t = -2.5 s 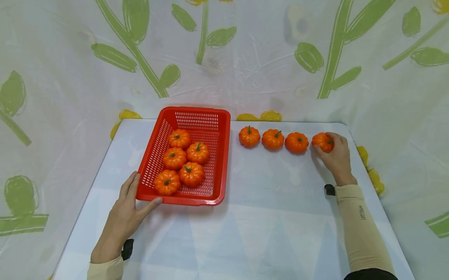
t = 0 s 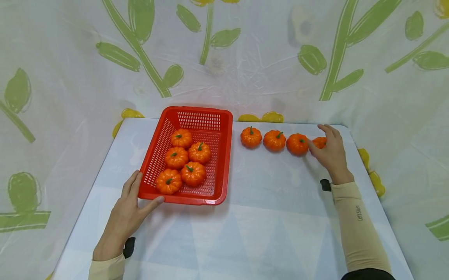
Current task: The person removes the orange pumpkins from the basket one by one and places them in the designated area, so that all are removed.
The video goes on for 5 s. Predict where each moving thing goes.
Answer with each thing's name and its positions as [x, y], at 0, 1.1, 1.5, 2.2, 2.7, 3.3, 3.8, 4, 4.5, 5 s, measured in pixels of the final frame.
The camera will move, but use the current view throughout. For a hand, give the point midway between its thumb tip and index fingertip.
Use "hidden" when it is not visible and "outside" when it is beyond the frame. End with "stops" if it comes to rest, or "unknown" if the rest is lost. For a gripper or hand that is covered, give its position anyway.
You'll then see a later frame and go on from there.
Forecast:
right hand: [314, 133] [271, 125] [253, 127] [211, 136] [195, 141] [188, 148] [192, 156] [193, 157] [192, 156] [191, 151]

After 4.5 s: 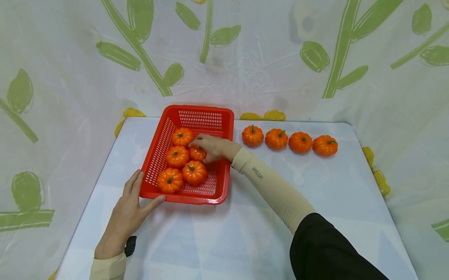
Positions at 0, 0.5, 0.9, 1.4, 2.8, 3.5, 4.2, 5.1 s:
small orange pumpkin: [198, 152] [197, 149] [196, 145] [200, 141] [246, 144] [248, 156] stops
right hand: [194, 155] [192, 151] [190, 147] [194, 141] [240, 144] [243, 157] stops

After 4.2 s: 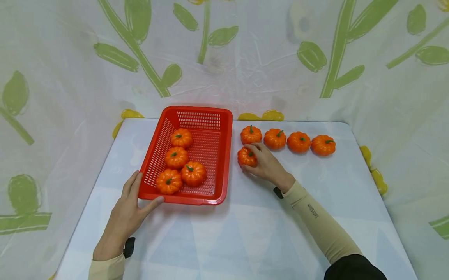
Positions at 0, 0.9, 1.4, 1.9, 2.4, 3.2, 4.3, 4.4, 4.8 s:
right hand: [242, 157] [243, 157] [243, 152] [234, 148] [210, 154] [187, 166] [185, 172] [185, 174] [188, 176]

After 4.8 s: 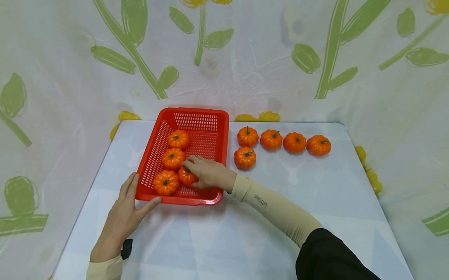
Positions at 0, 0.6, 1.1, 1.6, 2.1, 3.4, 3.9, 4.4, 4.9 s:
small orange pumpkin: [189, 175] [189, 176] [187, 174] [185, 168] [194, 163] [254, 151] [267, 151] [272, 155] [271, 159]
right hand: [185, 177] [185, 180] [182, 177] [177, 169] [187, 165] [250, 152] [263, 152] [268, 156] [267, 160]

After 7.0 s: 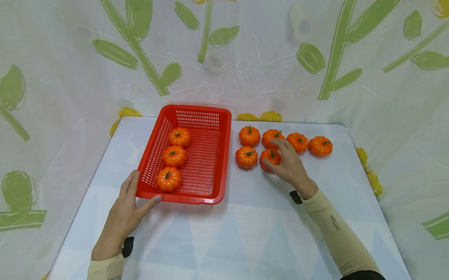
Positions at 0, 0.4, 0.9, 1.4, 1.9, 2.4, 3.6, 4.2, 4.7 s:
right hand: [265, 152] [243, 150] [202, 160] [183, 165] [165, 155] [151, 155] [159, 182] [163, 185] [162, 185]

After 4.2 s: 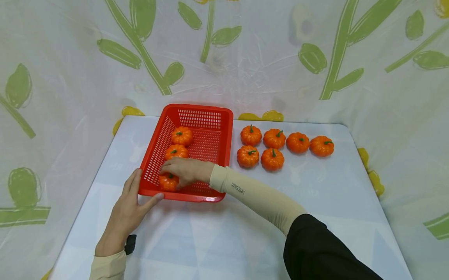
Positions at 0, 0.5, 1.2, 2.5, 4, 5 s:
small orange pumpkin: [169, 180] [169, 180] [175, 165] [232, 155] [245, 181] [245, 182]
right hand: [165, 183] [164, 183] [168, 168] [226, 158] [239, 185] [240, 176]

